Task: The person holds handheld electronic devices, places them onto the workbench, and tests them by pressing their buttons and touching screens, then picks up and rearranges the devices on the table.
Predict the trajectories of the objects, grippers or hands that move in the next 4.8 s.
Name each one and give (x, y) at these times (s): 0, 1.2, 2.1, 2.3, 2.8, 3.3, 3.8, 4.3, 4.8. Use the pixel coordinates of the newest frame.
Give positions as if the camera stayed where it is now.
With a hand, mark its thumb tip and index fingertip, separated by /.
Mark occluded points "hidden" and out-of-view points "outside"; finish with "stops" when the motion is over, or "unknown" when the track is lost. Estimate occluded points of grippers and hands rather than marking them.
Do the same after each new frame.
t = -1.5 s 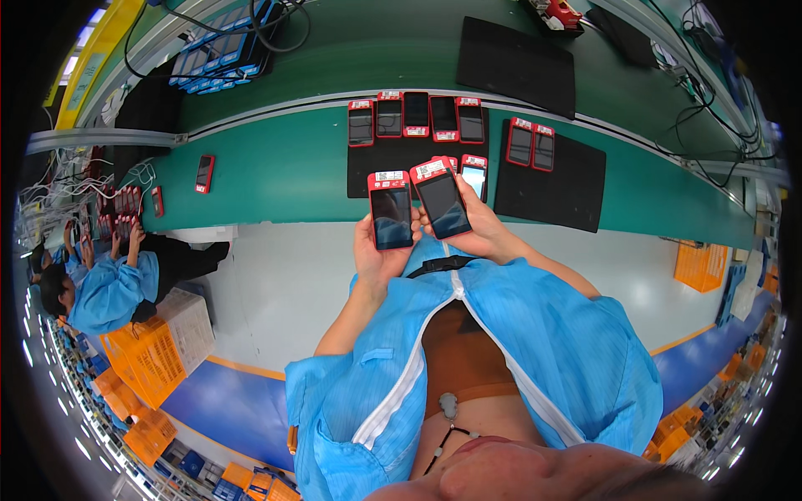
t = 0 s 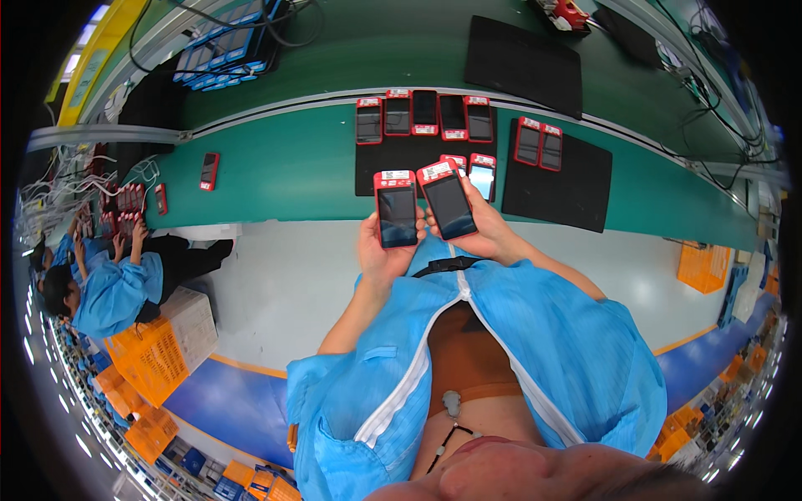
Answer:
red handheld terminal: (396, 209) (398, 204) (401, 208) (419, 207) (458, 210) (479, 206) (443, 194) (436, 198) (466, 205)
red handheld terminal: (447, 200) (448, 196) (453, 200) (471, 204) (524, 207) (566, 201) (592, 194) (587, 199) (581, 196)
left hand: (373, 210)/(408, 199) (380, 210)/(407, 197) (382, 212)/(408, 198) (400, 209)/(428, 199) (439, 206)/(470, 199) (463, 206)/(489, 195) (426, 199)/(451, 181) (416, 204)/(443, 185) (443, 209)/(474, 191)
right hand: (463, 177)/(432, 189) (462, 169)/(429, 191) (468, 174)/(433, 196) (488, 180)/(450, 198) (542, 191)/(512, 196) (583, 188)/(557, 191) (611, 185)/(583, 183) (606, 190)/(578, 186) (596, 183)/(569, 184)

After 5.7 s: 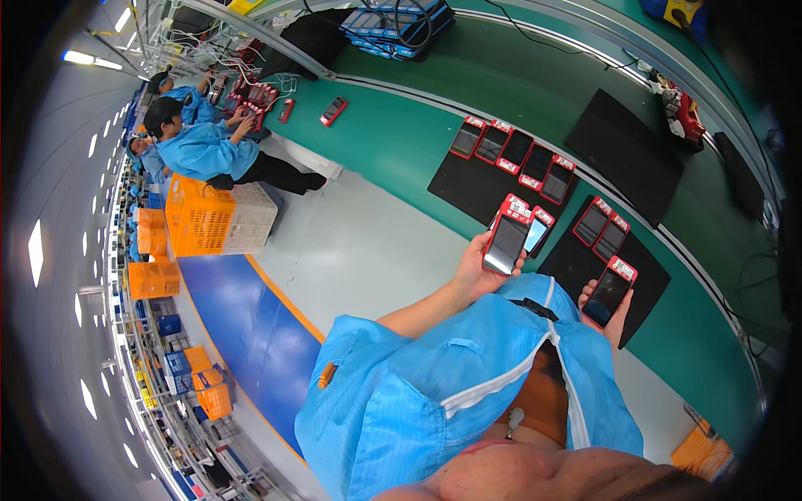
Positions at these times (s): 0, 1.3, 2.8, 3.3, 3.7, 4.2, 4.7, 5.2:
red handheld terminal: (508, 239) (514, 248) (507, 245) (464, 199) (468, 213) (485, 187) (504, 237) (488, 236)
left hand: (491, 231)/(520, 233) (497, 238)/(525, 243) (492, 235)/(519, 241) (449, 195)/(470, 195) (454, 207)/(475, 208) (472, 178)/(488, 188) (487, 227)/(510, 234) (474, 230)/(498, 234)
right hand: (630, 288)/(603, 275) (628, 289)/(602, 277) (625, 288)/(597, 277) (639, 278)/(618, 267) (624, 280)/(605, 275) (622, 279)/(605, 275) (622, 286)/(601, 282) (623, 284)/(601, 274)

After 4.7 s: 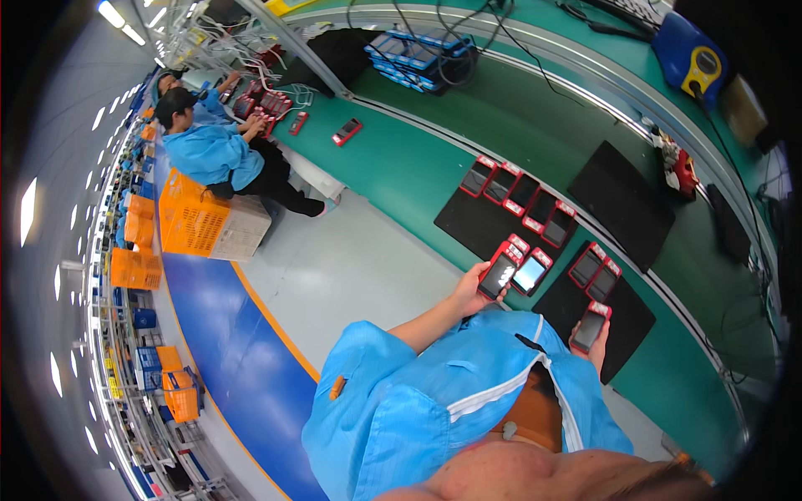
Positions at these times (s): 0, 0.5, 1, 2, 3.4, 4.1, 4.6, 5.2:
red handheld terminal: (500, 271) (485, 269) (462, 248) (461, 218) (606, 290) stops
red handheld terminal: (590, 327) (590, 320) (554, 290) (493, 234) (627, 325) (622, 305) stops
left hand: (484, 260)/(506, 268) (473, 262)/(495, 268) (450, 241)/(470, 245) (461, 235)/(451, 207) (598, 307)/(607, 272) (611, 302)/(617, 273) (614, 302)/(622, 279) (615, 302)/(623, 280)
right hand: (608, 320)/(588, 316) (610, 317)/(590, 308) (574, 283)/(550, 278) (476, 239)/(510, 234) (622, 322)/(639, 327) (611, 303)/(634, 305) (614, 301)/(637, 295) (613, 301)/(636, 296)

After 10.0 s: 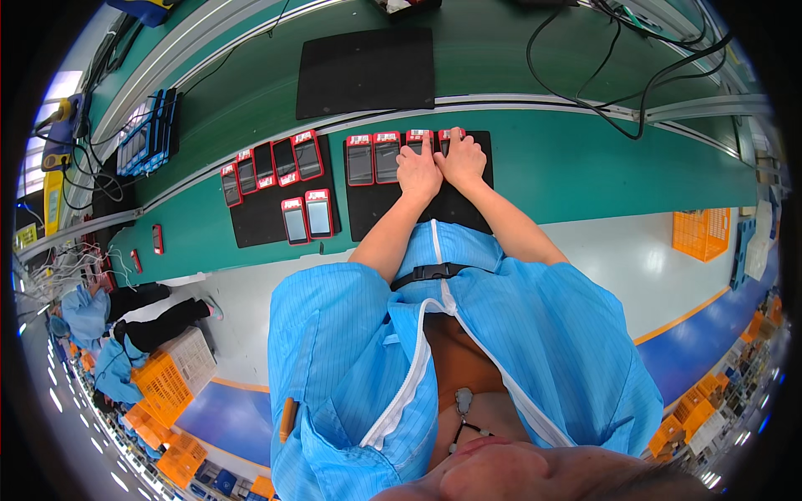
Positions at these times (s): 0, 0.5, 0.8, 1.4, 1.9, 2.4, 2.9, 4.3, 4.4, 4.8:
red handheld terminal: (284, 162) (284, 162) (284, 162) (284, 162) (284, 162) (288, 161) (295, 155) (372, 216) stops
red handheld terminal: (307, 155) (307, 155) (307, 155) (307, 155) (307, 155) (315, 154) (321, 147) (493, 190) (493, 189) (495, 170)
left hand: (439, 156)/(425, 134) (438, 156)/(425, 134) (438, 156)/(425, 134) (439, 159)/(426, 136) (308, 182)/(284, 174) (312, 185)/(286, 159) (316, 174)/(292, 151) (386, 231)/(358, 215) (386, 228)/(359, 215) (385, 217)/(362, 214)
right hand: (437, 157)/(458, 132) (437, 157)/(458, 131) (437, 155)/(457, 133) (439, 156)/(460, 131) (330, 172)/(339, 128) (319, 180)/(316, 126) (327, 171)/(319, 128) (483, 197)/(506, 179) (483, 197)/(507, 181) (482, 177)/(506, 163)

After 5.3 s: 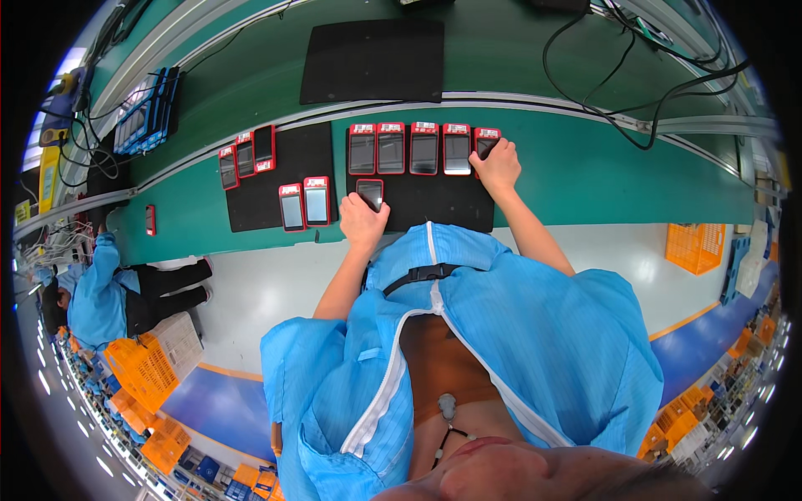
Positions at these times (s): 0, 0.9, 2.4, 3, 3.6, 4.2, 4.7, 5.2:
red handheld terminal: (489, 150) (484, 151) (410, 196) (405, 195) (404, 195) (404, 195) (404, 195) hidden
left hand: (384, 205)/(360, 200) (384, 204)/(360, 199) (386, 200)/(361, 191) (388, 198)/(360, 187) stops
right hand: (474, 154)/(499, 146) (469, 155)/(495, 147) (402, 204)/(424, 191) (395, 200)/(420, 189) (395, 200)/(421, 189) unknown

